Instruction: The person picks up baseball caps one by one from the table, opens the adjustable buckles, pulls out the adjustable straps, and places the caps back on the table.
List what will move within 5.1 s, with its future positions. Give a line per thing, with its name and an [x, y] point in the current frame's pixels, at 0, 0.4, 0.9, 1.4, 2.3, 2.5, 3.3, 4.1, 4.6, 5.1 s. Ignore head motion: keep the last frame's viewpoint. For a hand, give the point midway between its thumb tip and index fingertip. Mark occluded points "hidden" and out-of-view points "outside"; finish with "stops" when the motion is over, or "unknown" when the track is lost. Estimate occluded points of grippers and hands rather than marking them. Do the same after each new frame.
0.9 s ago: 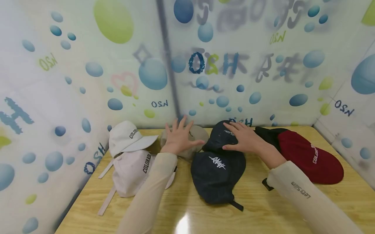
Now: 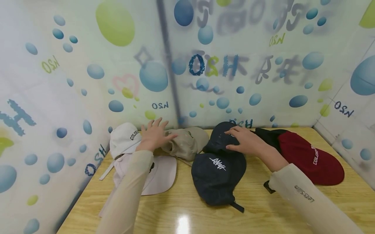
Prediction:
white baseball cap: [126, 140] [126, 140] [126, 140] [126, 140] [131, 139] [132, 139] [130, 131] [146, 117] [175, 125] [200, 137]
left hand: [169, 127] [156, 125] [135, 123] [120, 127] [115, 133] [115, 133] [120, 116] [133, 100] [162, 105] [191, 118]
right hand: [224, 140] [227, 143] [230, 144] [230, 146] [233, 149] [233, 149] [232, 149] [219, 138] [205, 130] [198, 129]

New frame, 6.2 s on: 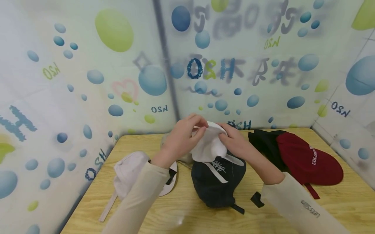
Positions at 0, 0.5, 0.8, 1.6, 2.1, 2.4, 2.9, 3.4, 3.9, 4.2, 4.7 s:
white baseball cap: [210, 144] [209, 140] [208, 138] [207, 144] [207, 143] [206, 143] [205, 141] stops
left hand: [204, 128] [193, 131] [192, 130] [189, 132] [191, 131] [190, 131] [190, 130] [204, 146] [206, 152] [206, 152] [202, 148]
right hand: [213, 128] [220, 123] [221, 121] [221, 132] [211, 158] [214, 158] [215, 148] [215, 144] [215, 142] [214, 143] [210, 142]

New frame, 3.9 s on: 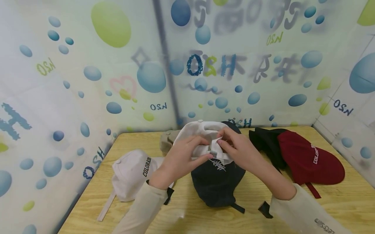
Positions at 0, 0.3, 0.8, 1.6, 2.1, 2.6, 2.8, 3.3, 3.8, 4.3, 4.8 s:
left hand: [207, 151] [206, 152] [202, 148] [203, 140] [203, 145] [207, 149] [208, 149] [207, 149] [206, 149] [203, 152] [202, 153]
right hand: [215, 142] [214, 142] [211, 142] [211, 148] [212, 148] [213, 148] [213, 147] [213, 147] [212, 150] [210, 153] [209, 153]

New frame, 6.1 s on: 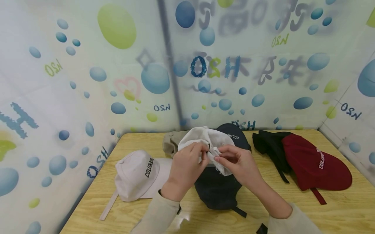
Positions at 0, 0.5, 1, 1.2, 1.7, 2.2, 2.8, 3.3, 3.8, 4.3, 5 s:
left hand: [202, 152] [202, 152] [207, 153] [207, 151] [209, 152] [206, 152] [200, 149] [203, 150] [205, 149] [204, 149] [192, 147]

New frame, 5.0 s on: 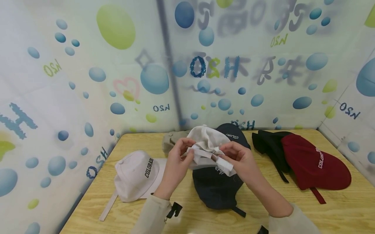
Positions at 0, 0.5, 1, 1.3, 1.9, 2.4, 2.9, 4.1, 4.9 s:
white baseball cap: [208, 144] [207, 144] [208, 144] [208, 143] [208, 143] [209, 143] [208, 143] [205, 155] [202, 165]
left hand: [192, 147] [196, 148] [202, 150] [204, 150] [206, 151] [204, 154] [199, 152] [198, 148] [199, 143]
right hand: [216, 154] [216, 153] [216, 153] [217, 154] [216, 155] [215, 156] [215, 156] [219, 156] [222, 163]

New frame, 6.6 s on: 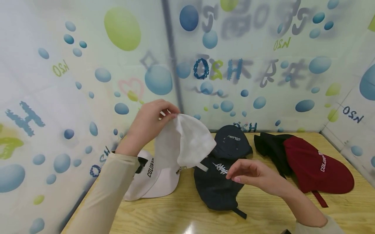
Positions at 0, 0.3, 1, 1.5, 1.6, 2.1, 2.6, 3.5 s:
white baseball cap: [183, 141] [174, 133] [147, 120] [139, 125] [139, 126] [140, 134] [144, 136] [144, 140]
left hand: [174, 115] [160, 107] [134, 95] [126, 104] [126, 105] [129, 118] [134, 123] [138, 134]
right hand: [230, 177] [229, 178] [231, 176] [230, 173] [231, 172] [233, 171] [232, 171] [222, 171]

